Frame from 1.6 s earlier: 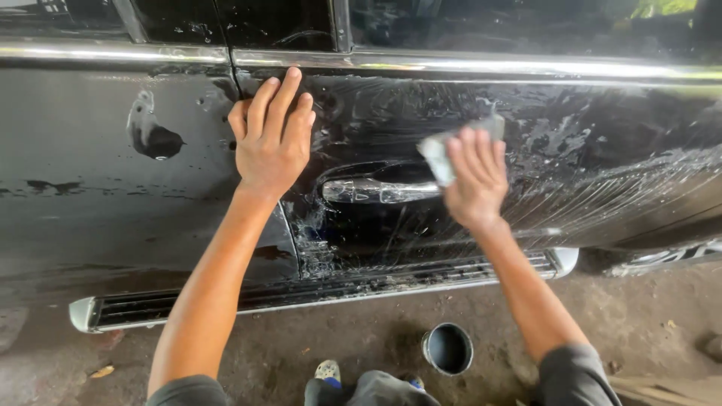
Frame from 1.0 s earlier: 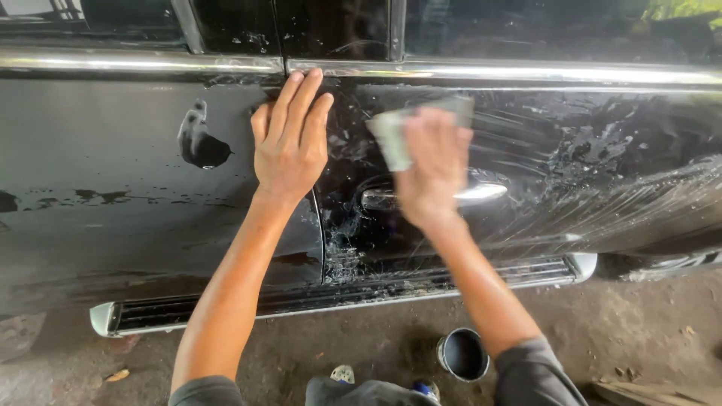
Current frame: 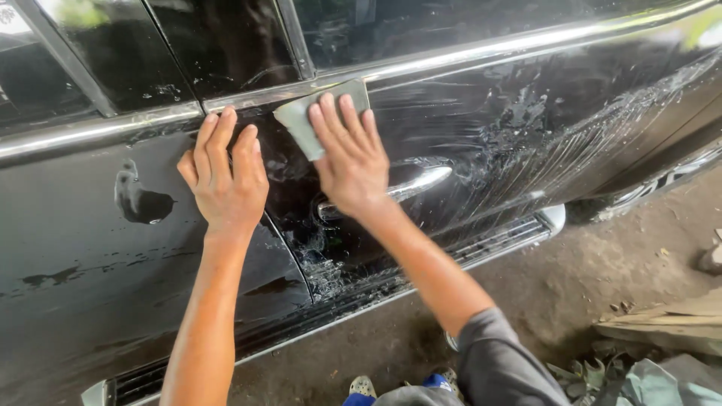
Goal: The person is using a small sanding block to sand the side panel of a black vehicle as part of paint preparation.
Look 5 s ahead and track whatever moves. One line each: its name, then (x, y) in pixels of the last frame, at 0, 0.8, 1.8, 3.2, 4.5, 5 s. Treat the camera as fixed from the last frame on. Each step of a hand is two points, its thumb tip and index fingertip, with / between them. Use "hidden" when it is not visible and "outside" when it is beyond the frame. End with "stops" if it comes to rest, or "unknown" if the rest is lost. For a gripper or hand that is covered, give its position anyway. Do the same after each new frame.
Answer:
small grey and yellow sanding block: (322, 115) (363, 119) (472, 74) (464, 168) (448, 179) (417, 173)
left hand: (254, 139)/(251, 129) (257, 137)/(251, 127) (253, 142)/(249, 131) (352, 142)/(337, 124) (348, 155)/(334, 135) (348, 155)/(334, 135)
right hand: (345, 143)/(339, 101) (369, 147)/(371, 107) (460, 108)/(473, 76) (475, 171)/(481, 148) (448, 198)/(454, 176) (439, 196)/(439, 171)

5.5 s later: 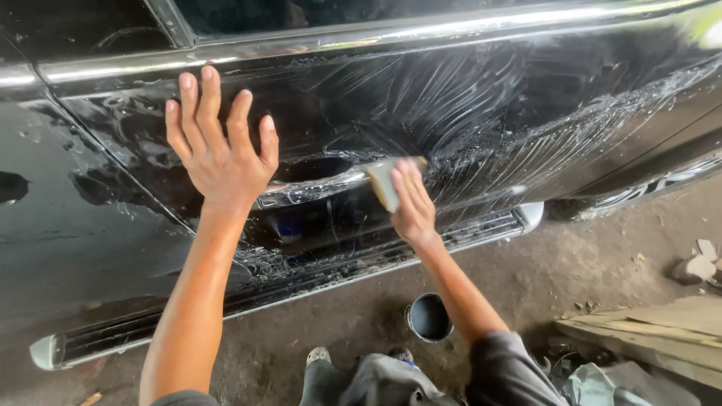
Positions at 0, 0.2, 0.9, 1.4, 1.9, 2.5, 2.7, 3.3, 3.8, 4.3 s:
small grey and yellow sanding block: (391, 180) (350, 152) (418, 118) (469, 69) (404, 107) (464, 28) (422, 78) (436, 58) (486, 14) (460, 40)
left hand: (258, 115)/(239, 91) (258, 115)/(241, 91) (255, 111)/(238, 86) (249, 106)/(232, 80) (247, 94)/(226, 72) (247, 92)/(225, 70) (246, 90)/(223, 68) (247, 98)/(225, 77) stops
right hand: (387, 185)/(385, 163) (369, 172)/(370, 143) (425, 137)/(425, 112) (442, 108)/(459, 80) (403, 128)/(418, 100) (445, 68)/(465, 32) (418, 106)/(432, 75) (443, 89)/(449, 61) (450, 62)/(458, 40) (443, 73)/(459, 52)

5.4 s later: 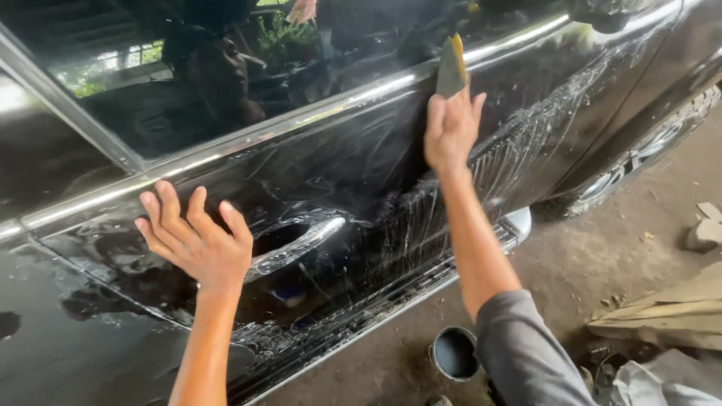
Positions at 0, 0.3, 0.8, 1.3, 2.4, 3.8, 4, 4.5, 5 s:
small grey and yellow sanding block: (452, 69) (407, 138) (458, 73) (438, 116) (536, 65) (410, 127) (544, 73) (515, 110) (453, 133)
left hand: (228, 197)/(201, 183) (331, 172)/(309, 141) (331, 171)/(312, 137) (332, 162)/(311, 128) (338, 150)/(295, 137) (324, 148)/(264, 149) (409, 109)/(354, 105) (588, 134)/(516, 105) (463, 124)/(419, 129)
right hand: (428, 113)/(429, 104) (405, 160)/(404, 143) (445, 110)/(444, 119) (429, 147)/(432, 127) (522, 90)/(521, 70) (441, 138)/(426, 112) (547, 101)/(537, 103) (516, 103)/(494, 113) (519, 26)/(513, 23)

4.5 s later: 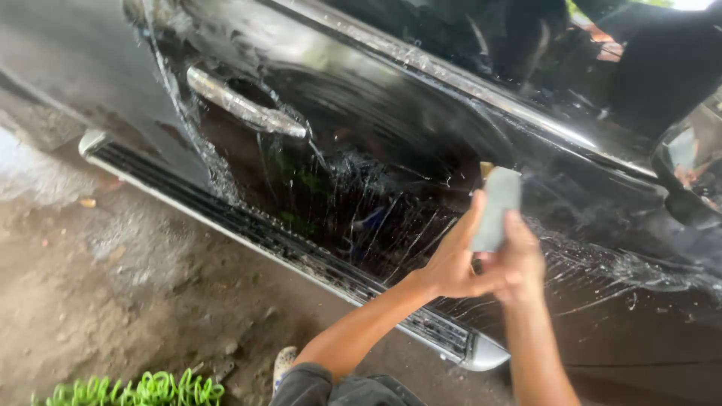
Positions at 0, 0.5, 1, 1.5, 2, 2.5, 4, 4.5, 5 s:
small grey and yellow sanding block: (495, 209) (427, 169) (357, 136) (361, 151) (428, 181) (313, 102) (312, 54) (288, 39) (343, 116)
left hand: (511, 282)/(479, 191) (440, 170)/(405, 137) (396, 145)/(351, 133) (409, 161)/(362, 150) (434, 185)/(388, 167) (350, 113)/(307, 104) (344, 68)/(310, 35) (359, 62)/(324, 27) (357, 115)/(324, 87)
right hand: (516, 214)/(497, 207) (561, 136)/(554, 126) (546, 136)/(537, 134) (544, 141)/(539, 137) (542, 134)/(537, 129) (534, 134)/(530, 132) (528, 140)/(524, 141) stops

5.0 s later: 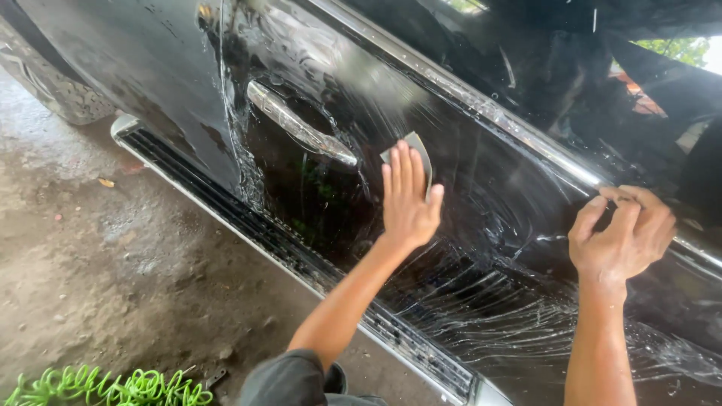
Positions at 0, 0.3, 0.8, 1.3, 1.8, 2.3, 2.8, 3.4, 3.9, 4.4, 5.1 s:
small grey and yellow sanding block: (410, 160) (369, 121) (400, 171) (342, 94) (396, 145) (380, 90) (388, 64) (428, 125) (426, 207) (465, 214) (343, 126)
left hand: (425, 162)/(393, 127) (408, 143)/(371, 112) (415, 175)/(382, 144) (376, 106)/(334, 86) (413, 149)/(375, 120) (422, 124)/(390, 86) (453, 103)/(413, 60) (432, 144)/(425, 96) (428, 217)/(441, 188) (291, 117)/(299, 73) (283, 81)/(285, 45)
right hand: (606, 212)/(603, 212) (610, 212)/(605, 209) (603, 212)/(601, 210) (608, 215)/(601, 213) (609, 212)/(604, 212) (609, 212)/(607, 214) (615, 216)/(612, 214) (614, 221)/(612, 225) (466, 226)/(509, 205) (442, 218)/(464, 194) (320, 156)/(330, 128)

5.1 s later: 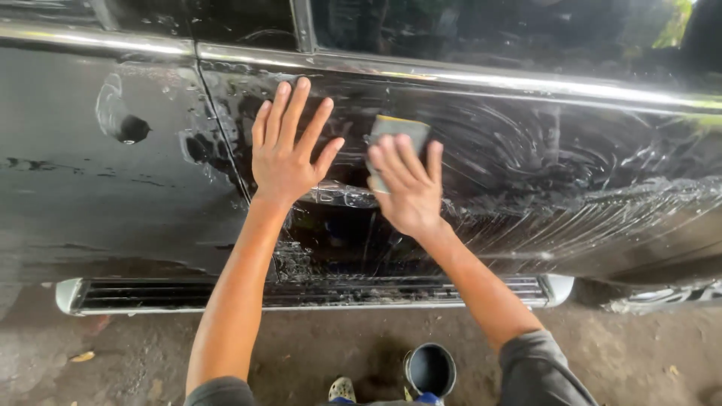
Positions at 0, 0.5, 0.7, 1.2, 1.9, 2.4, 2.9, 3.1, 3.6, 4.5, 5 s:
small grey and yellow sanding block: (398, 141) (388, 139) (444, 152) (413, 95) (393, 131) (556, 85) (534, 97) (522, 120) (602, 133) (651, 226) (676, 296)
left hand: (337, 134)/(325, 96) (330, 130)/(318, 97) (323, 129)/(312, 99) (274, 123)/(267, 104) (269, 150)/(268, 139) (268, 152)/(268, 140) (264, 148)/(261, 138) (269, 148)/(263, 136) (495, 157)/(484, 93) (645, 155)/(653, 96) outside
right hand: (387, 180)/(390, 149) (385, 179)/(385, 146) (404, 177)/(409, 147) (374, 143)/(372, 112) (389, 175)/(374, 147) (500, 122)/(490, 109) (489, 133)/(498, 106) (500, 142)/(523, 117) (593, 152)/(616, 128) (663, 233)/(640, 233) (693, 298)/(684, 291)

